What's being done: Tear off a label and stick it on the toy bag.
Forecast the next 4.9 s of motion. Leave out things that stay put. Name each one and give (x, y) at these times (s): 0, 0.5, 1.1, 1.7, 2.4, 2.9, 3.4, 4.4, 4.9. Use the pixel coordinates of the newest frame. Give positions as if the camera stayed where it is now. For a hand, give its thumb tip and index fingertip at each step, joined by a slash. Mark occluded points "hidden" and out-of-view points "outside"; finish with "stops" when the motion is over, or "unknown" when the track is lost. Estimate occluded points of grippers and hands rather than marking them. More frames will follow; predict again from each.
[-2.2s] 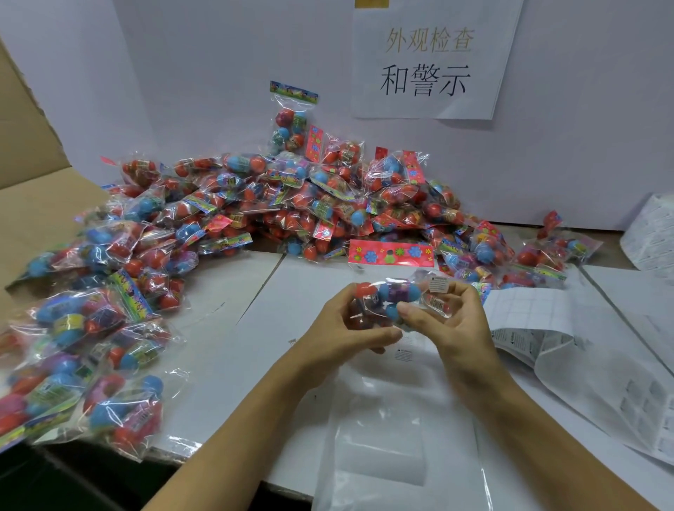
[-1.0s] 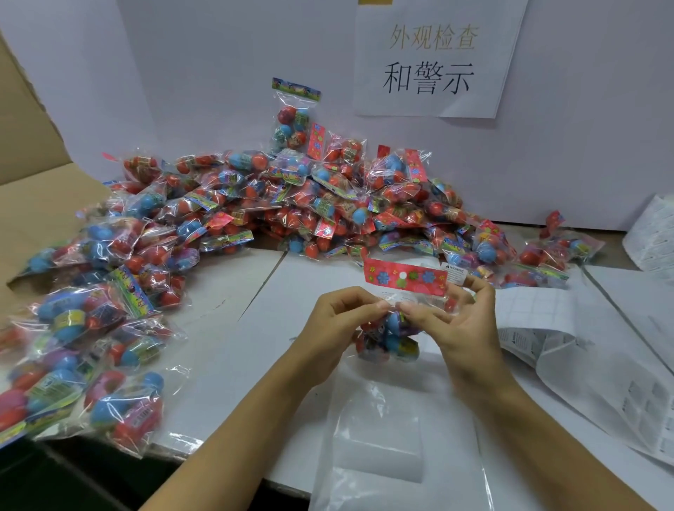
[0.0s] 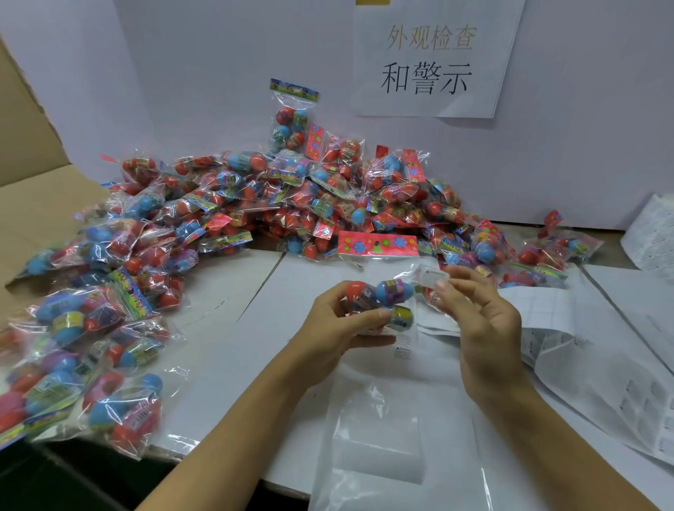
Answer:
toy egg bag with red header: (377, 289) (370, 281) (370, 281) (374, 282) (369, 278) (366, 279) (390, 300) outside hidden
small white label: (432, 278) (395, 305) (395, 310) (398, 314) (391, 306) (389, 308) (408, 344) hidden hidden
left hand: (389, 314)/(385, 298) (377, 302)/(378, 287) (391, 312)/(377, 286) (395, 317)/(383, 287) (384, 297)/(380, 279) (381, 296)/(376, 283) (401, 326)/(391, 304) unknown
right hand: (436, 284)/(438, 284) (403, 308)/(402, 311) (399, 307)/(402, 316) (403, 300)/(402, 312) (394, 314)/(395, 306) (397, 309)/(391, 308) (412, 294)/(408, 292) outside (626, 386)/(633, 408)

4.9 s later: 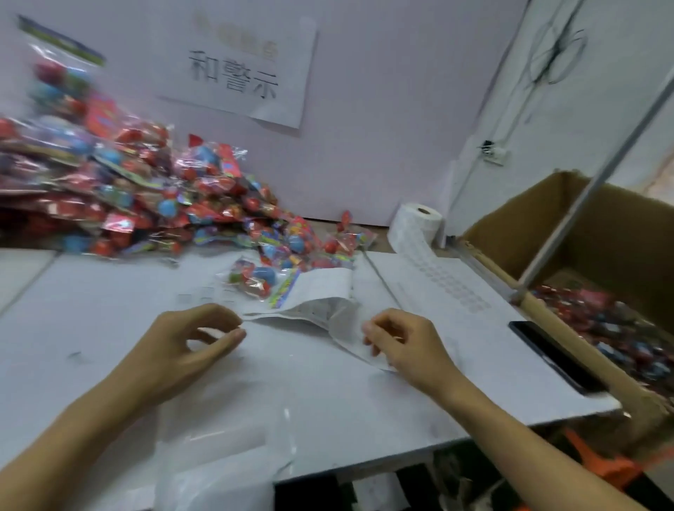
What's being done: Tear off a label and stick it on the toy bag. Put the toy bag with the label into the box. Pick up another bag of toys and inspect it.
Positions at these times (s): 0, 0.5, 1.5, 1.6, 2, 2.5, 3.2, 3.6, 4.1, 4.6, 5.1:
toy egg bag with blue-green header: (260, 280) (247, 274) (203, 284) (208, 282) (210, 285) (199, 303) (200, 317) (200, 312) (199, 314) (215, 298) (195, 279)
left hand: (242, 334)/(245, 333) (198, 313)/(199, 316) (161, 261)/(182, 279) (182, 274)/(194, 284) (198, 313)/(203, 292) (188, 289)/(193, 296) (214, 320)/(207, 306) (196, 294)/(204, 303) (196, 291)/(202, 297) (202, 285)/(207, 296) (187, 291)/(190, 278)
right hand: (378, 328)/(381, 342) (237, 294)/(248, 271) (216, 300)/(203, 289) (216, 301)/(200, 293) (228, 272)/(222, 275) (212, 287)/(199, 296) (213, 294)/(205, 309) (209, 288)/(201, 305) (207, 295)/(198, 300) (225, 277)/(217, 290) (218, 285)/(212, 278)

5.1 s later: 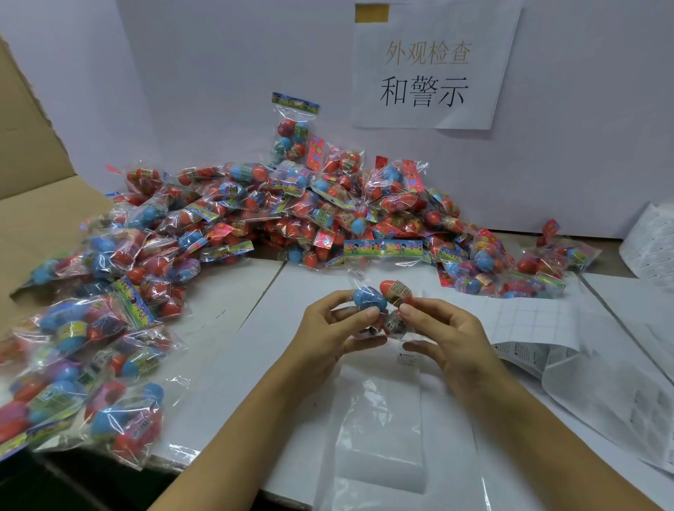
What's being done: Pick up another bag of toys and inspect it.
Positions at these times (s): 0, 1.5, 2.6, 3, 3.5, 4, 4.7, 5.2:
toy egg bag with blue-green header: (382, 297) (402, 294) (397, 318) (389, 299) (392, 291) (392, 290) (354, 263) (420, 281)
left hand: (377, 309)/(377, 295) (372, 296)/(384, 289) (395, 316)/(396, 318) (396, 332)/(396, 308) (390, 334)/(395, 316) (387, 324)/(393, 322) (365, 309)/(364, 293) (379, 305)/(367, 291)
right hand: (405, 307)/(397, 297) (427, 284)/(399, 280) (413, 304)/(411, 308) (392, 311)/(384, 315) (392, 315)/(393, 344) (398, 317)/(390, 342) (419, 302)/(436, 323) (408, 320)/(394, 302)

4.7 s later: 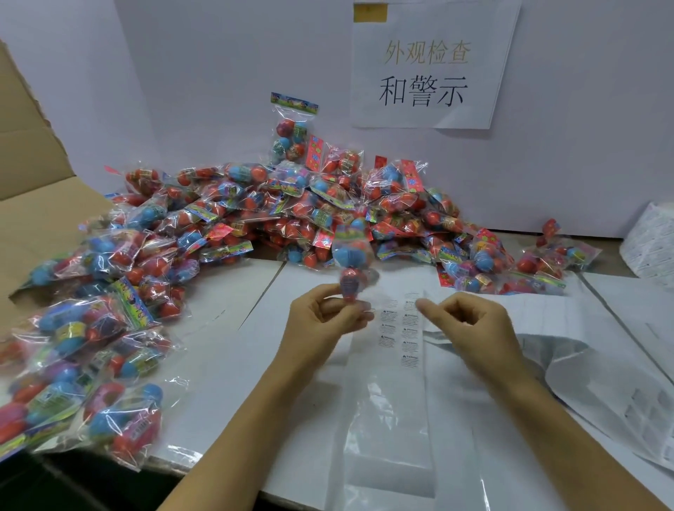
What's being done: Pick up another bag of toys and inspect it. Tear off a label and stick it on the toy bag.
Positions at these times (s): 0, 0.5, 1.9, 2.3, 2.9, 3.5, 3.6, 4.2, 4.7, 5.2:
toy egg bag with blue-green header: (353, 263) (421, 281) (399, 289) (381, 318) (389, 341) (404, 325) (401, 326) (318, 312) (308, 310) (308, 310)
left hand: (364, 309)/(363, 293) (377, 305)/(366, 291) (375, 318)/(382, 324) (370, 294)/(376, 308) (379, 315)/(373, 297) (394, 330)/(391, 321) (392, 328)/(388, 319) (307, 295)/(278, 281) (390, 354)/(357, 337) (385, 340)/(385, 324)
right hand: (418, 302)/(435, 323) (407, 320)/(393, 302) (412, 332)/(398, 297) (400, 359)/(380, 310) (394, 317)/(388, 324) (413, 303)/(405, 315) (413, 302)/(401, 313) (433, 290)/(420, 301) (429, 300)/(420, 309) (397, 328)/(400, 322)

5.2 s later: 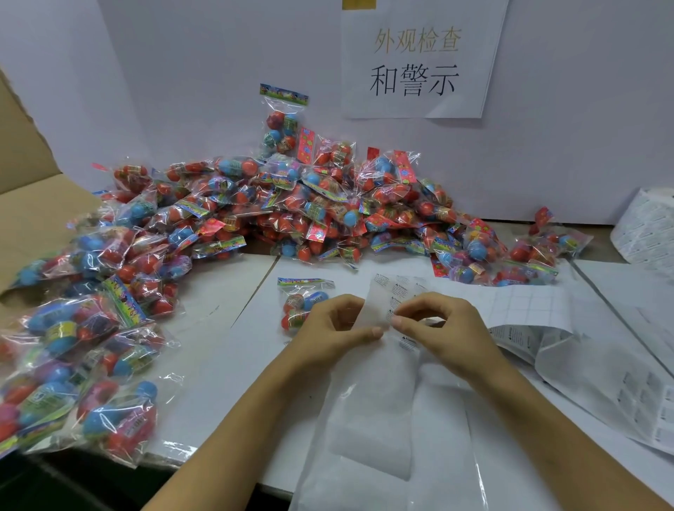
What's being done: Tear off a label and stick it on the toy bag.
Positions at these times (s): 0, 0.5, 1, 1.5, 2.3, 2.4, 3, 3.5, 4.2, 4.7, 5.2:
toy egg bag with blue-green header: (302, 306) (302, 306) (302, 306) (302, 306) (302, 306) (302, 306) (314, 302) (318, 283) (375, 301) (388, 312) (396, 304)
small white label: hidden hidden (424, 319) (398, 302) (377, 304) (378, 305) (402, 281) (422, 254) (428, 251) (436, 255) (446, 251)
short label backing strip: (379, 377) (372, 385) (380, 368) (409, 397) stops
left hand: (380, 331)/(380, 315) (382, 338)/(380, 318) (383, 329)/(373, 288) (365, 293)/(374, 306) (381, 313)/(378, 318) (378, 316)/(378, 318) (332, 308)/(328, 282) (338, 303)/(327, 281) (369, 289)/(370, 298) (380, 305)/(378, 307) (398, 339)/(392, 307)
right hand: (392, 319)/(394, 312) (389, 324)/(387, 326) (419, 296)/(416, 302) (409, 296)/(408, 297) (388, 308)/(378, 299) (388, 306)/(382, 303) (412, 298)/(407, 286) (397, 298)/(426, 254) (379, 324)/(427, 250) (396, 298)/(437, 255) (410, 290)/(448, 250)

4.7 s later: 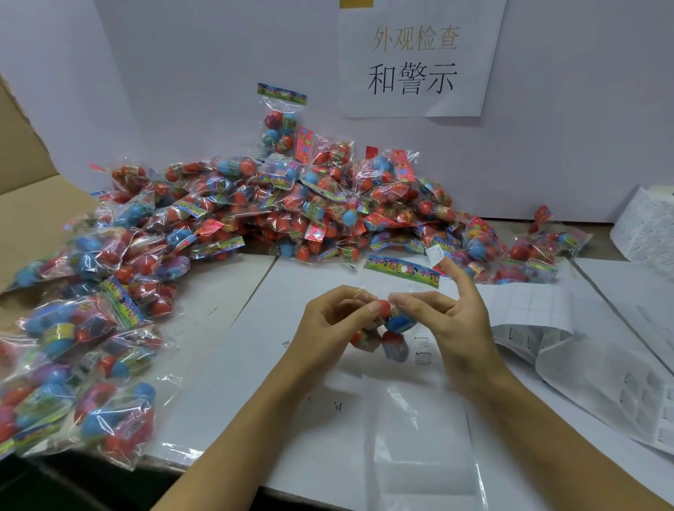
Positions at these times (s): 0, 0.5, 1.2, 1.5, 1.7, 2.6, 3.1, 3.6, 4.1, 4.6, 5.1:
toy egg bag with blue-green header: (386, 312) (394, 303) (358, 279) (363, 280) (362, 280) (356, 280) (363, 287) (359, 284) (353, 281) (361, 285) (355, 282)
small white label: (435, 254) (444, 250) (408, 293) (384, 312) (384, 314) (384, 309) (386, 315) (382, 311) (374, 312) (382, 318) (374, 316)
left hand: (378, 304)/(376, 307) (397, 338)/(391, 307) (372, 307)/(367, 284) (365, 300)/(370, 286) (374, 304)/(370, 284) (381, 311)/(366, 283) (385, 325)/(368, 282) (378, 319)/(365, 280) (368, 302)/(360, 282) (384, 323)/(366, 282) (364, 296)/(358, 283)
right hand: (395, 297)/(435, 254) (409, 290)/(447, 249) (416, 287)/(415, 289) (392, 305)/(391, 309) (390, 306)/(389, 310) (402, 298)/(406, 288) (392, 297)/(386, 308) (399, 293)/(384, 309) (381, 310)/(378, 305) (397, 301)/(383, 313) (395, 314)/(379, 312)

